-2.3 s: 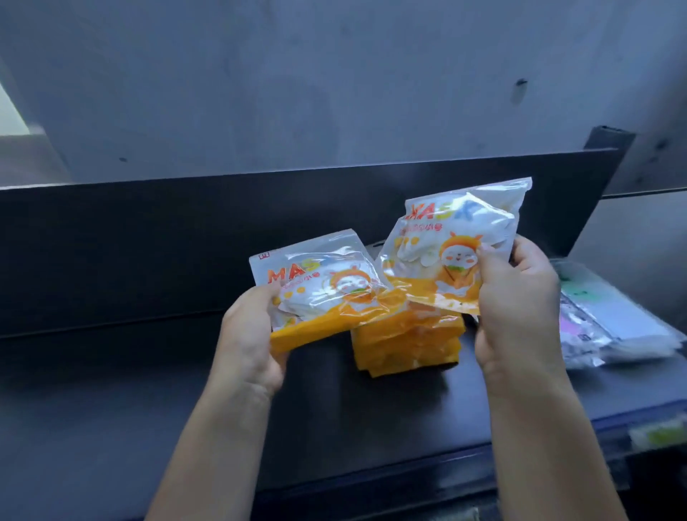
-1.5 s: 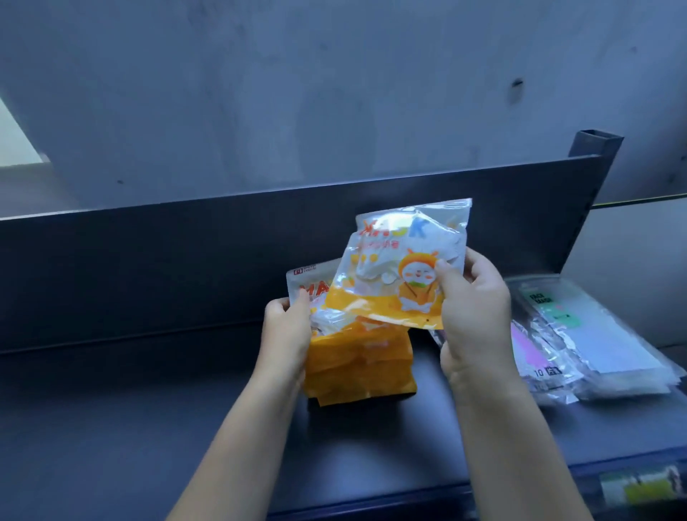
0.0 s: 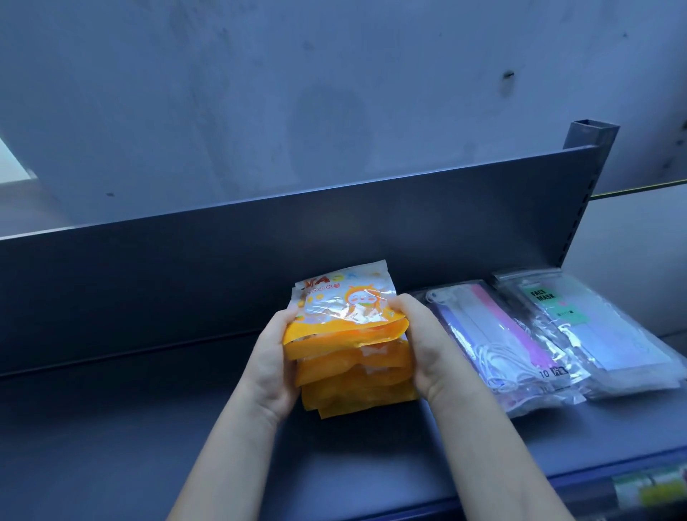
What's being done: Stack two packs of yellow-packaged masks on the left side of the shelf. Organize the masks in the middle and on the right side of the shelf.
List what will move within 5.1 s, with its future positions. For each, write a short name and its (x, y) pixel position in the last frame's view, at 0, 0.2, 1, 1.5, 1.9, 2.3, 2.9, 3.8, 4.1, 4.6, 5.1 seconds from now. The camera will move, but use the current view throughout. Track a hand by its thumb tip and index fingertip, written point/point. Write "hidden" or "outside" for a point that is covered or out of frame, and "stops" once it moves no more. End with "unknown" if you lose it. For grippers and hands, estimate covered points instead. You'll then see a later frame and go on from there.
yellow and white cartoon mask pack: hidden (331, 310) (310, 313) (299, 316) (299, 316) (295, 313) stops
stack of clear packs of pink and purple masks: (500, 344) (500, 344) (500, 344) (500, 344) (500, 344) (500, 344) (500, 344) (500, 344) (503, 335) (479, 337) (456, 342)

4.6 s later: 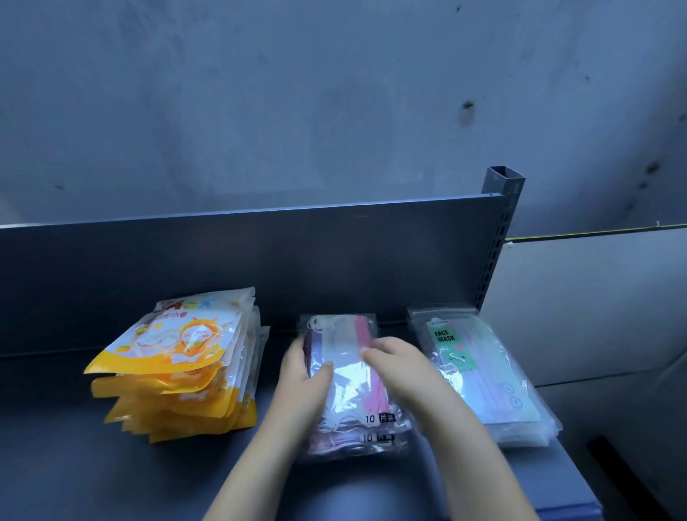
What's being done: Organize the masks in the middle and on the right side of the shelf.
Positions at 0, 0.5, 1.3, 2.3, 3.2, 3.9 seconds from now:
stack of clear packs of pink and purple masks: (350, 379) (333, 381) (327, 384) stops
stack of clear mask packs with green label: (483, 374) (483, 374) (483, 374) (483, 374) (483, 374) (451, 378)
left hand: (329, 363)/(315, 328) (320, 365)/(301, 331) (308, 359)/(294, 334) (316, 358)/(286, 312) (463, 356)/(433, 320) (433, 377)/(408, 342)
right hand: (366, 351)/(370, 341) (349, 354)/(350, 341) (360, 374)/(344, 349) (347, 355)/(354, 316) (496, 344)/(492, 317) (476, 356)/(481, 333)

